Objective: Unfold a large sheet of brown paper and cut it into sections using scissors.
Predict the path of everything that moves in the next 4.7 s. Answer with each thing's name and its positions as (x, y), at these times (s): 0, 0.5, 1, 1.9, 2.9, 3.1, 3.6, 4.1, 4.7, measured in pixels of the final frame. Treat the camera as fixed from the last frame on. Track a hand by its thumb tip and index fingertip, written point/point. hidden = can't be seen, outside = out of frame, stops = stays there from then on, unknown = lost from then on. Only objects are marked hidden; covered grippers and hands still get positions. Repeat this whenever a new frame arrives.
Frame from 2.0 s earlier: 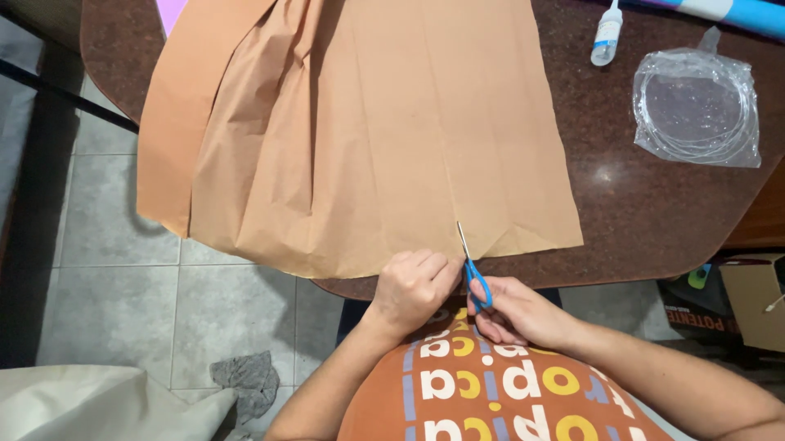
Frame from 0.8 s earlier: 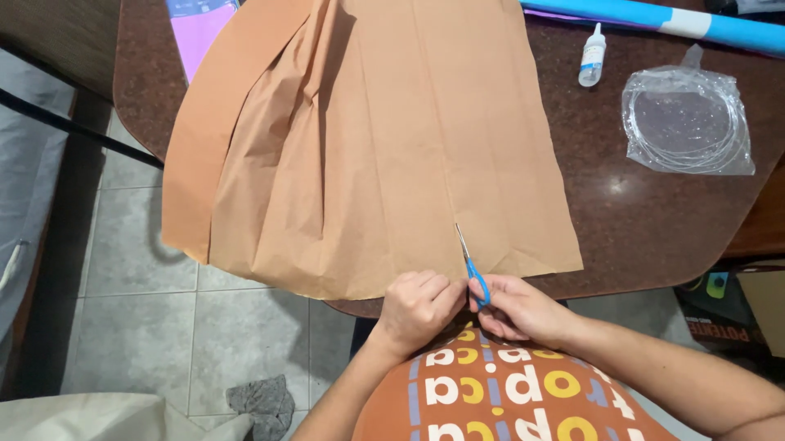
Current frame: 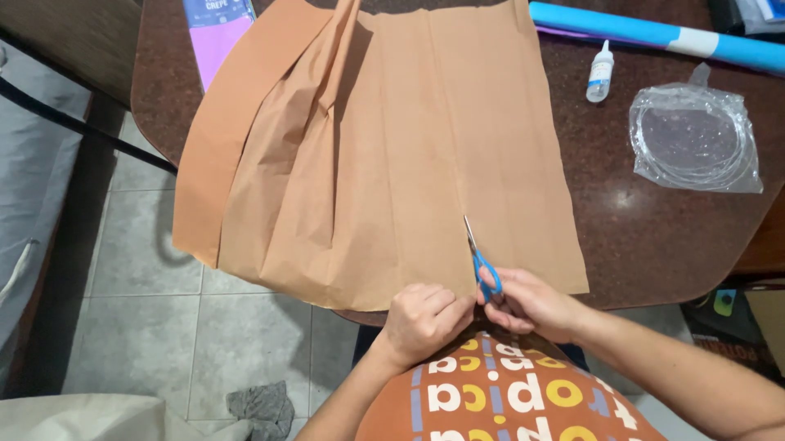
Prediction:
blue-handled scissors: (478, 258) (477, 247) (478, 241) (475, 217) (469, 191) (468, 184) (466, 170) (464, 177) (462, 168)
left hand: (473, 299)/(455, 314) (474, 305)/(459, 314) (476, 309)/(461, 316) (476, 308)/(460, 318) (477, 306)/(458, 319) (477, 306)/(459, 319) (477, 310)/(460, 319) (459, 267)/(439, 217) (487, 299)/(464, 215)
right hand: (483, 270)/(481, 301) (482, 258)/(477, 289) (481, 255)/(476, 282) (479, 225)/(474, 256) (469, 200)/(470, 227) (470, 192)/(469, 222) (468, 177)/(466, 209) (462, 180)/(459, 202) (460, 170)/(461, 203)

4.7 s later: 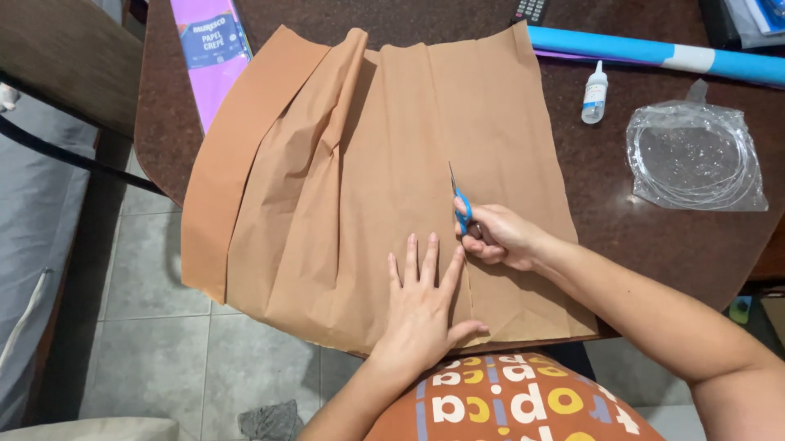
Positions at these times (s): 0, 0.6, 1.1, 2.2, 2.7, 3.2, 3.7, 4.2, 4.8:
blue-handled scissors: (459, 197) (456, 191) (455, 186) (506, 147) (504, 149) (473, 194) (457, 171) (460, 170) (456, 161)
left hand: (488, 328)/(461, 245) (491, 336)/(471, 258) (489, 339)/(472, 261) (418, 200)/(397, 147) (448, 214)/(438, 172) (447, 194)/(442, 189) stops
right hand: (456, 199)/(458, 231) (457, 192)/(460, 231) (455, 191)/(458, 220) (510, 174)/(506, 134) (493, 169)/(499, 179) (483, 191)/(486, 232) (455, 175)/(457, 211) (456, 175)/(457, 200) (453, 170)/(453, 187)

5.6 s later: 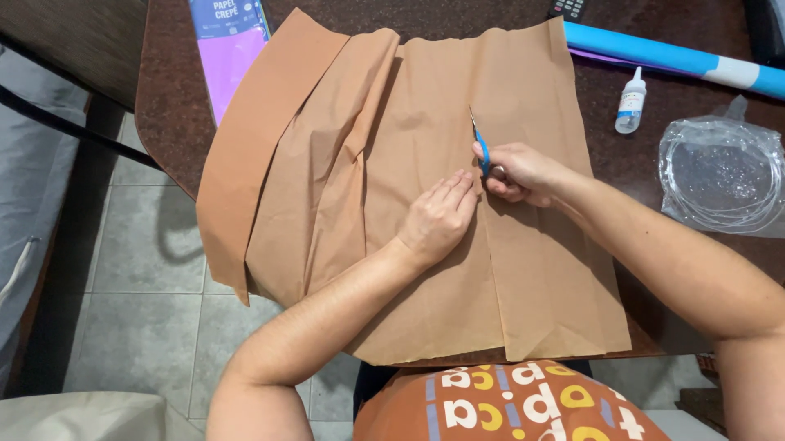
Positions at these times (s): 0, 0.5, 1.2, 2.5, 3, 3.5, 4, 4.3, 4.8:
blue-handled scissors: (480, 140) (474, 126) (462, 102) (454, 78) (454, 68) (450, 58) (509, 73) (551, 183) (562, 174)
large brown crepe paper sheet: (390, 196) (388, 196) (381, 193) (378, 192) (374, 192) (370, 190) (356, 193) (357, 198) (359, 184)
left hand: (475, 196)/(476, 188) (475, 196)/(474, 187) (477, 197)/(473, 188) (482, 214)/(492, 202) (482, 215)/(492, 203) (482, 214)/(490, 204) (487, 213)/(494, 198) (455, 198)/(446, 163) (429, 171)/(408, 132)
right hand: (475, 148)/(480, 170) (468, 131)/(475, 155) (458, 108)/(467, 133) (447, 78)/(460, 109) (445, 71)/(464, 97) (439, 53)/(454, 81) (487, 90)/(498, 98) (544, 209)/(552, 170) (554, 191)/(561, 163)

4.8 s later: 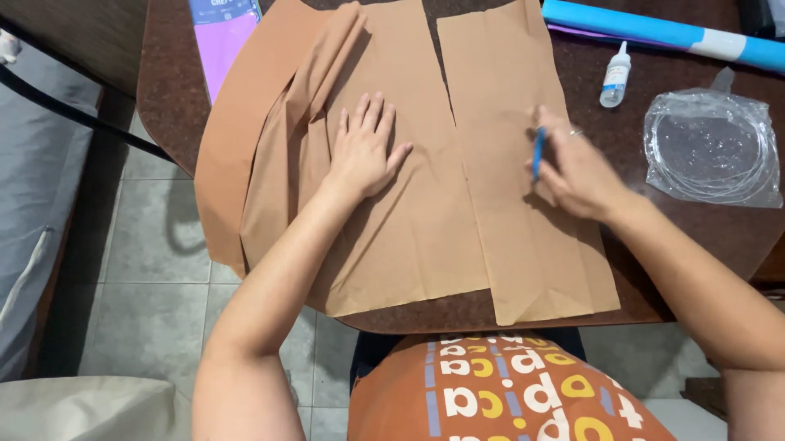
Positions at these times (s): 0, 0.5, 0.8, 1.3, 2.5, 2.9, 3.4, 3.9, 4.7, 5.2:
blue-handled scissors: (538, 146) (572, 169) (547, 101) (649, 58) (503, 126) (603, 147) (495, 322) (478, 303) (572, 319) (674, 241)
large brown crepe paper sheet: (343, 159) (344, 160) (344, 161) (343, 156) (391, 137) (389, 142) (391, 164) (389, 162) (393, 160) (402, 148)
brown crepe paper strip: (521, 165) (521, 164) (525, 165) (578, 140) (643, 159) (643, 159) (643, 159) (643, 159) (643, 159) (648, 146)
left hand: (411, 147)/(392, 110) (470, 302)/(460, 224) (463, 281)/(464, 237) (445, 251)/(460, 220) (443, 165)/(414, 117) (442, 242)/(438, 210) (446, 276)/(443, 277) (457, 281)/(454, 278) (450, 280)/(448, 292) (596, 115)/(593, 94)
right hand: (530, 162)/(537, 135) (582, 185)/(588, 182) (553, 121)/(576, 114) (652, 81)/(667, 76) (516, 152)/(528, 134) (587, 175)/(570, 181) (505, 341)/(506, 373) (483, 316)/(484, 352) (583, 345)/(572, 341) (666, 266)/(697, 263)

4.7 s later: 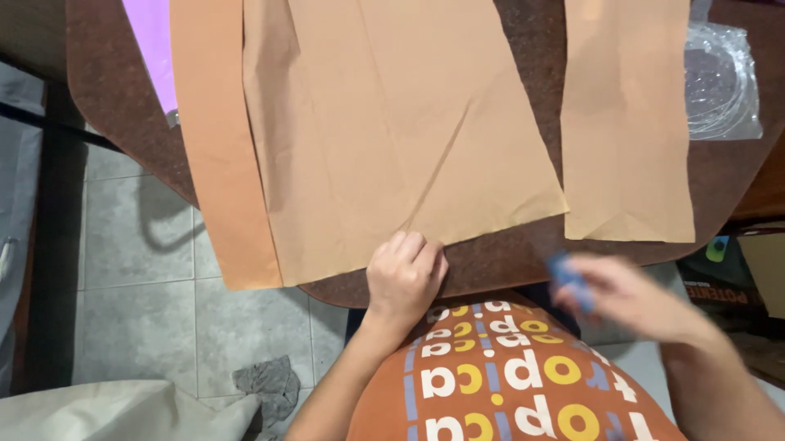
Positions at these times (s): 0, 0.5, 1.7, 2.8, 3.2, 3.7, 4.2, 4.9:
blue-handled scissors: (562, 271) (660, 182) (570, 170) (546, 171) (546, 174) (555, 167) (549, 266) (479, 284)
large brown crepe paper sheet: (362, 123) (370, 107) (370, 107) (370, 107) (370, 107) (370, 107) (364, 119) (361, 128)
brown crepe paper strip: (627, 100) (630, 80) (490, 84) (465, 87) (465, 87) (469, 76) (482, 112) (482, 112)
left hand: (434, 244)/(433, 257) (574, 54)/(569, 31) outside (405, 29)/outside (407, 29)/(394, 4) (404, 10)/outside (442, 255)/(440, 246) (443, 257)/(440, 254)
right hand: (575, 296)/(563, 292) (653, 208)/(684, 202) (564, 196)/(592, 183) (559, 187)/(571, 179) (559, 190)/(573, 180) (561, 186)/(579, 182) (559, 285)/(553, 321) (486, 301)/(491, 342)

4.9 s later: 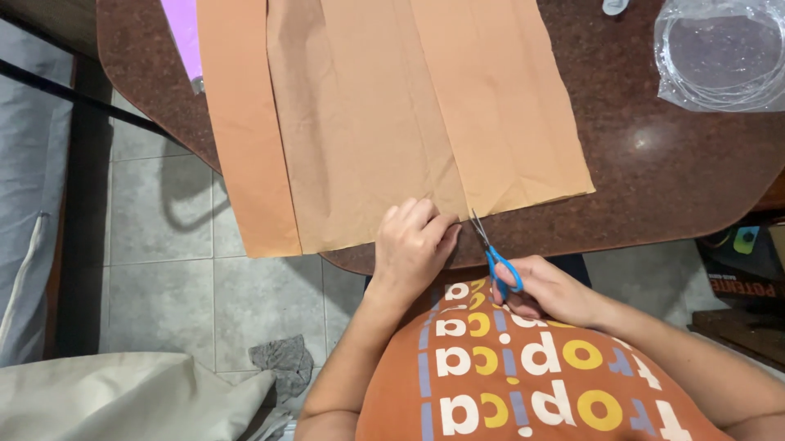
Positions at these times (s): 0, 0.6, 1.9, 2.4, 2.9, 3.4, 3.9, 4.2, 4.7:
blue-handled scissors: (491, 252) (485, 247) (483, 253) (681, 118) (597, 28) (563, 26) (544, 42) (552, 39) (558, 35)
brown crepe paper strip: (497, 80) (497, 80) (497, 80) (497, 80) (496, 58) (490, 67) (491, 62) (491, 62) (500, 68)
left hand: (454, 226)/(451, 222) (444, 230)/(447, 218) (457, 223)/(454, 227) (466, 179)/(462, 167) (494, 160)/(478, 98) (493, 163)/(481, 101) (497, 157)/(474, 87) (497, 150)/(470, 84) (500, 150)/(484, 92)
right hand: (497, 269)/(501, 310) (507, 252)/(481, 299) (488, 271)/(493, 302) (647, 151)/(622, 160) (576, 42)/(583, 44) (547, 68)/(561, 49) (555, 67)/(564, 42) (561, 65)/(572, 39) (560, 68)/(572, 44)

